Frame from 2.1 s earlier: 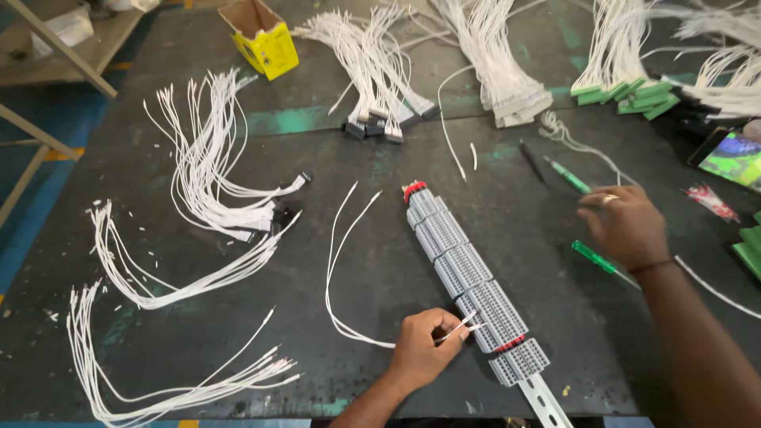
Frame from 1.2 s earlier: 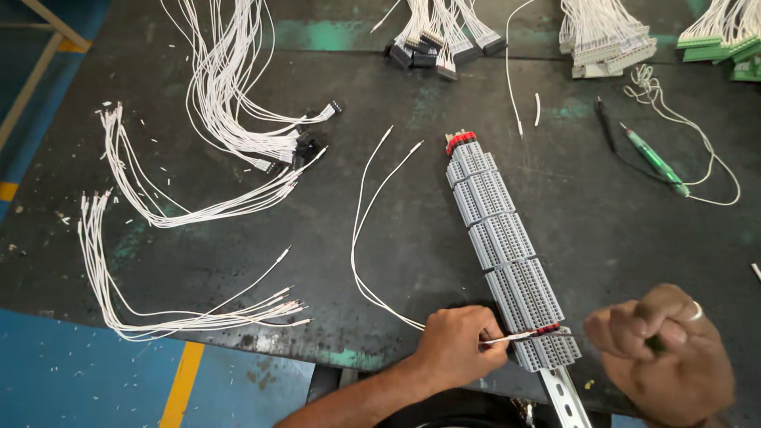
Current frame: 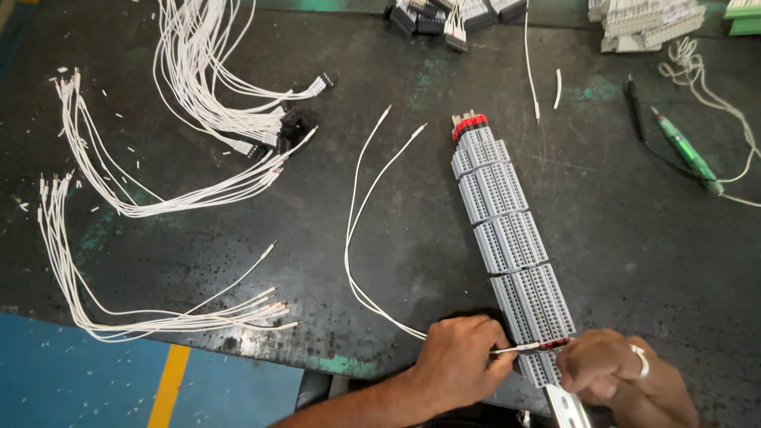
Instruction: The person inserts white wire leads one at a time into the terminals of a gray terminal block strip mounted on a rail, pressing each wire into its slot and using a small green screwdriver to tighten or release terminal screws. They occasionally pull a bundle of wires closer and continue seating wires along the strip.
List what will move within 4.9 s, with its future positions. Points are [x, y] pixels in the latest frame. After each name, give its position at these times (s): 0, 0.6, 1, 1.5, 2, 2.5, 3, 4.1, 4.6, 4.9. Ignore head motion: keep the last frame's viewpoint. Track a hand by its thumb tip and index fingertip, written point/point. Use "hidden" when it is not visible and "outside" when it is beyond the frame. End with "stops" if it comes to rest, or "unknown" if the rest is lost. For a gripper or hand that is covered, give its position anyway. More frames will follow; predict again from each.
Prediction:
white wire lead: [347, 250] [353, 260] [353, 269] [359, 261] [359, 254] [359, 254] [360, 256] [357, 262] stops
left hand: [511, 355]/[496, 351] [517, 359]/[514, 356] [522, 363]/[510, 359] [519, 351]/[517, 348] [506, 358]/[497, 355] [512, 355]/[503, 350] [519, 352]/[509, 348] [522, 351]/[512, 344] [510, 353]/[510, 347] [507, 353]/[509, 350]
right hand: [595, 375]/[582, 382] [605, 406]/[611, 381] [554, 371]/[547, 350] [551, 353]/[543, 334] [708, 372]/[676, 372] [650, 378]/[628, 386] [606, 370]/[584, 363] outside outside outside

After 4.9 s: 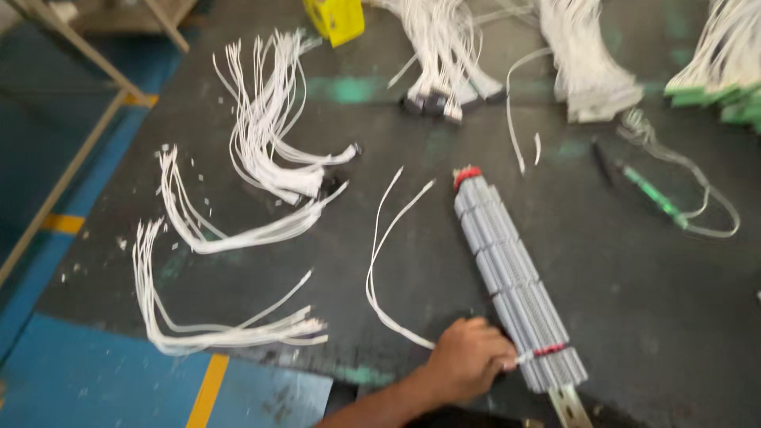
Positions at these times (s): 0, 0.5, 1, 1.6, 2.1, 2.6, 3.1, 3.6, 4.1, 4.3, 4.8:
small green screwdriver: hidden [639, 346] [666, 224] hidden hidden hidden hidden hidden hidden hidden hidden
white wire lead: [367, 285] [394, 313] [397, 321] [389, 313] [386, 330] [386, 331] [387, 337] [428, 300] [483, 378] [417, 367] [394, 337]
white wire lead: [371, 278] [396, 303] [394, 310] [394, 310] [394, 310] [394, 310] [394, 310] [394, 310] [403, 390] [379, 411] [370, 403]
left hand: [507, 365]/[508, 363] [518, 407]/[530, 402] [457, 209]/[450, 210] [460, 216]/[459, 215] [456, 230]/[452, 232] [460, 229]/[455, 231] [464, 226]/[460, 229] [408, 266]/[423, 245] outside outside [461, 398]/[467, 402]
right hand: outside/[531, 408] [606, 355]/[597, 306] [623, 234]/[616, 199] [475, 214]/[475, 207] [518, 157]/[504, 159] [489, 178]/[479, 179] [492, 183]/[484, 183] [486, 175]/[480, 176] [481, 171]/[474, 176] stops

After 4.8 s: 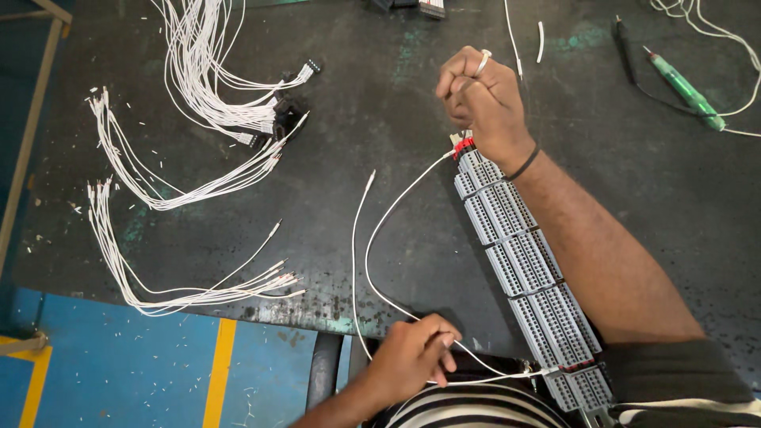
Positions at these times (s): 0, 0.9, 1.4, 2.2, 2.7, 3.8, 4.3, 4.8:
white wire lead: [363, 342] [382, 260] [373, 269] [364, 260] [368, 273] [362, 268] [366, 263] [369, 278]
left hand: [448, 338]/[455, 340] [398, 263]/[402, 245] [362, 329]/[376, 276] [360, 93]/[371, 96] [443, 166]/[436, 164] [423, 140]/[421, 136] [422, 144]/[423, 142] [437, 169]/[435, 170]
right hand: [461, 87]/[449, 92] [459, 86]/[449, 94] [457, 88]/[448, 95] [452, 87]/[442, 88] [468, 95]/[458, 98] [448, 136]/[447, 124] [445, 132]/[442, 125] [499, 72]/[472, 71]

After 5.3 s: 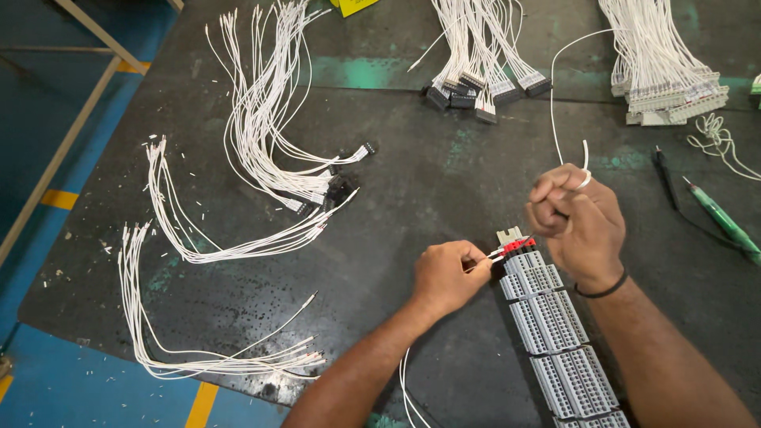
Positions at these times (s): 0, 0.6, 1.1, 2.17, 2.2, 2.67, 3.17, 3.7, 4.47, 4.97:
small green screwdriver: hidden hidden hidden [614, 230] [615, 228] [636, 269] stops
white wire harness with black connector: [281, 140] [281, 140] [281, 140] [281, 140] [281, 140] [281, 104] outside [455, 236] [379, 367] [398, 331]
left hand: [487, 261]/[482, 262] [495, 258]/[488, 260] [477, 242]/[473, 229] [444, 192]/[434, 182] [440, 185]/[428, 173] [355, 88]/[349, 82] outside unknown
right hand: [558, 195]/[542, 196] [535, 215]/[518, 214] [530, 207]/[516, 208] [588, 219]/[594, 211] [590, 216]/[595, 210] [532, 288]/[524, 244] [517, 268]/[528, 251] outside [544, 426]/[539, 402] [528, 268]/[525, 226]

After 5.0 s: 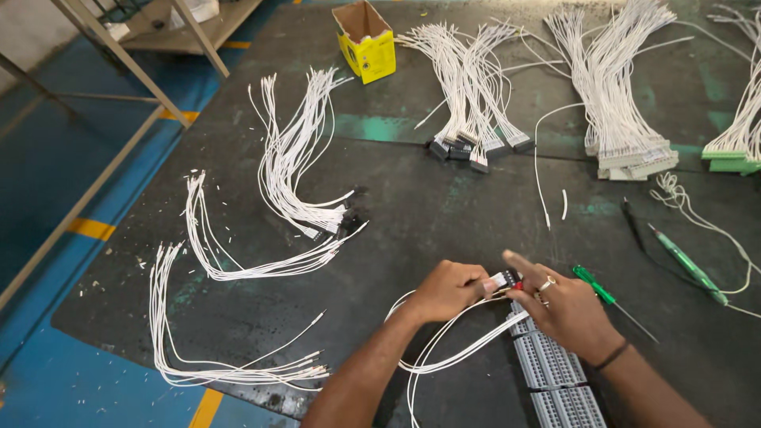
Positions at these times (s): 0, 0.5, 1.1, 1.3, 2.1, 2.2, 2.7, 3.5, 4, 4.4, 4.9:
small green screwdriver: [611, 301] [611, 301] [611, 301] [611, 301] [611, 301] [611, 301] [611, 301] [611, 301] [618, 271] [577, 273] hidden
white wire harness with black connector: [398, 357] [439, 270] [414, 239] [414, 239] [405, 235] [400, 235] stops
left hand: [490, 281]/[486, 287] [483, 265]/[481, 249] [493, 299]/[492, 297] [493, 305]/[491, 304] [498, 294]/[501, 295] [493, 287]/[495, 288] [499, 296]/[498, 292] [497, 307]/[492, 303] stops
right hand: [514, 295]/[511, 258] [531, 282]/[542, 249] [522, 303]/[515, 288] [525, 303]/[514, 289] [537, 279]/[518, 262] [530, 280]/[520, 274] [522, 296]/[513, 292] [592, 297]/[608, 271] [650, 240]/[612, 276] [595, 238]/[569, 277] [552, 250]/[548, 285]

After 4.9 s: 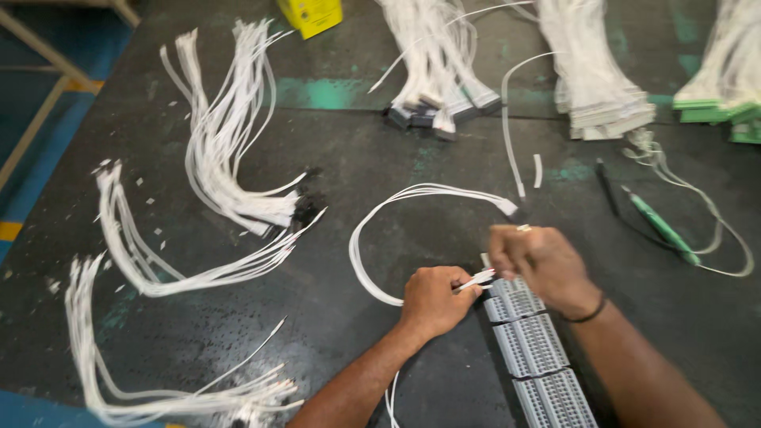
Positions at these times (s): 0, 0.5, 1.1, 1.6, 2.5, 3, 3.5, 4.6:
right hand: [535, 235]/[529, 270] [512, 223]/[516, 258] [527, 222]/[514, 260] [518, 242]/[505, 253] [521, 244]/[511, 254] [539, 249]/[528, 254] [542, 236]/[527, 242] [514, 244]/[495, 246]

